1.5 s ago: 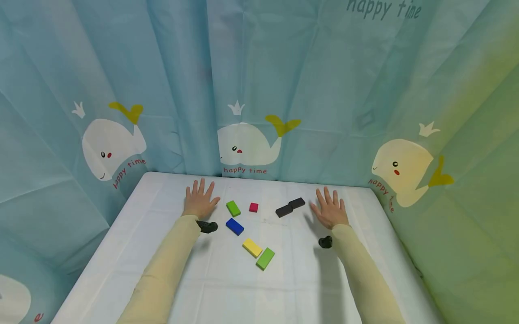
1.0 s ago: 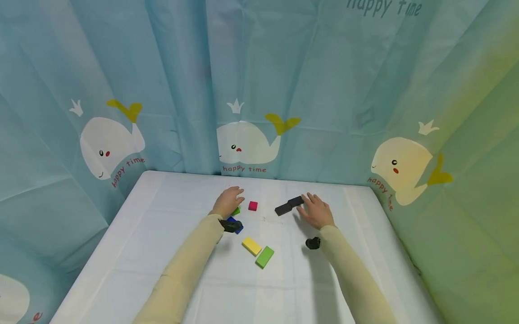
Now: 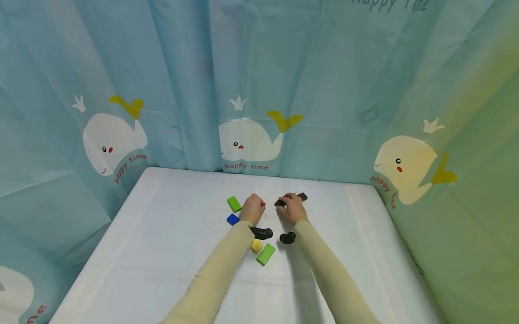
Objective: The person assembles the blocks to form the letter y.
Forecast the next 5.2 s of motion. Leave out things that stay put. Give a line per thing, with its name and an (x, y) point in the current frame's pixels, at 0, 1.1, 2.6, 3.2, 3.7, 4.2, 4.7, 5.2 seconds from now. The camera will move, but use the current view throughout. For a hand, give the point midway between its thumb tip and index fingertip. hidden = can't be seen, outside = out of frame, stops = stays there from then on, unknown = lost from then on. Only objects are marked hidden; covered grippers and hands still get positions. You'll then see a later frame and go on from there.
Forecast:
small red square block: (263, 204) (277, 212) stops
dark brown rectangular block: (282, 202) (294, 205) (291, 206) (288, 206) stops
dark brown rectangular block: (302, 197) (312, 193) stops
left hand: (274, 208) (288, 214) stops
right hand: (289, 203) (301, 205) (299, 206) (295, 207) stops

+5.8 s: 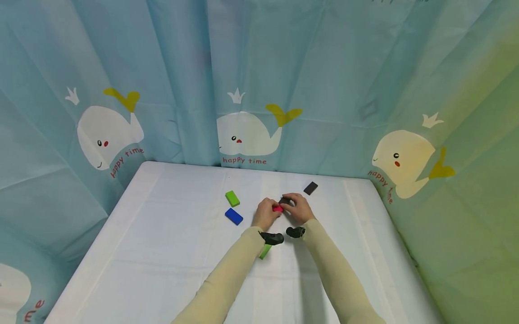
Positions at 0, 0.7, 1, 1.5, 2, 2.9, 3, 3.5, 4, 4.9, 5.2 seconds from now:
dark brown rectangular block: (311, 188) (311, 188) (312, 188) (310, 188) (304, 193) (298, 191) (297, 191) (295, 191) stops
right hand: (292, 201) (295, 199) (316, 186) (315, 190) (312, 191) (307, 190) (306, 190) stops

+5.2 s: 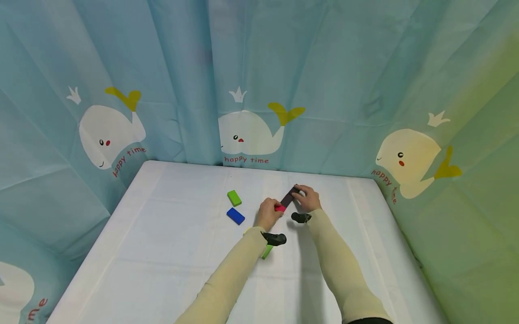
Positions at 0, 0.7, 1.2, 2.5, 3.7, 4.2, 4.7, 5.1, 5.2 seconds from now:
left hand: (292, 210) (292, 210) (292, 210) (292, 210) (292, 209) (288, 202) (249, 198) stops
right hand: (305, 190) (304, 190) (304, 190) (304, 191) (304, 190) (296, 202) (293, 206) stops

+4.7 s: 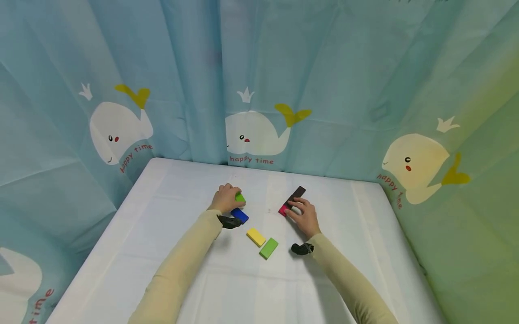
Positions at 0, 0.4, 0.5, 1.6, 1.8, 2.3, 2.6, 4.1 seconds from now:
green rectangular block: (240, 198) (240, 197) (240, 197) (256, 197) (258, 197) (263, 198) (269, 201) (275, 203)
left hand: (253, 198) (250, 199) (251, 199) (268, 196) (269, 196) (274, 198) (279, 200) (286, 202)

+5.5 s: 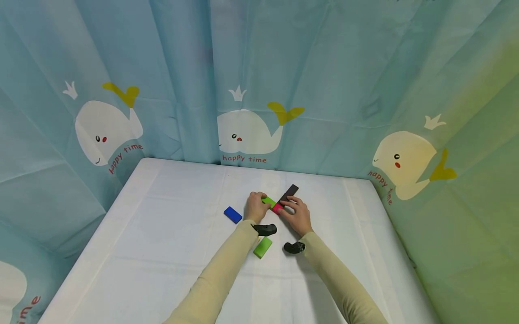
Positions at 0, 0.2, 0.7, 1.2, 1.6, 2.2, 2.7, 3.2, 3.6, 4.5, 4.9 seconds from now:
blue rectangular block: (233, 215) (233, 215) (233, 215) (231, 215) (232, 215) (235, 206) (240, 197) (245, 191) (247, 192) (255, 193) (256, 193)
left hand: (279, 200) (279, 200) (263, 196) (242, 209) (243, 216) (245, 207) (250, 197) (255, 189) (256, 189) (264, 190) (265, 191)

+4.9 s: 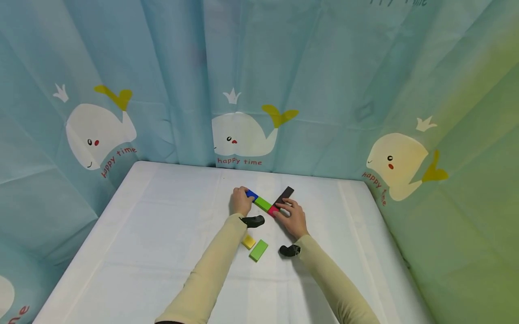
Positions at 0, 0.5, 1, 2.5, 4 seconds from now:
yellow rectangular block: (248, 241) (248, 241) (248, 241) (248, 241) (236, 254)
green rectangular block: (259, 250) (259, 250) (259, 250) (259, 250) (263, 226)
left hand: (261, 193) (261, 194) (261, 194) (278, 234) (271, 226)

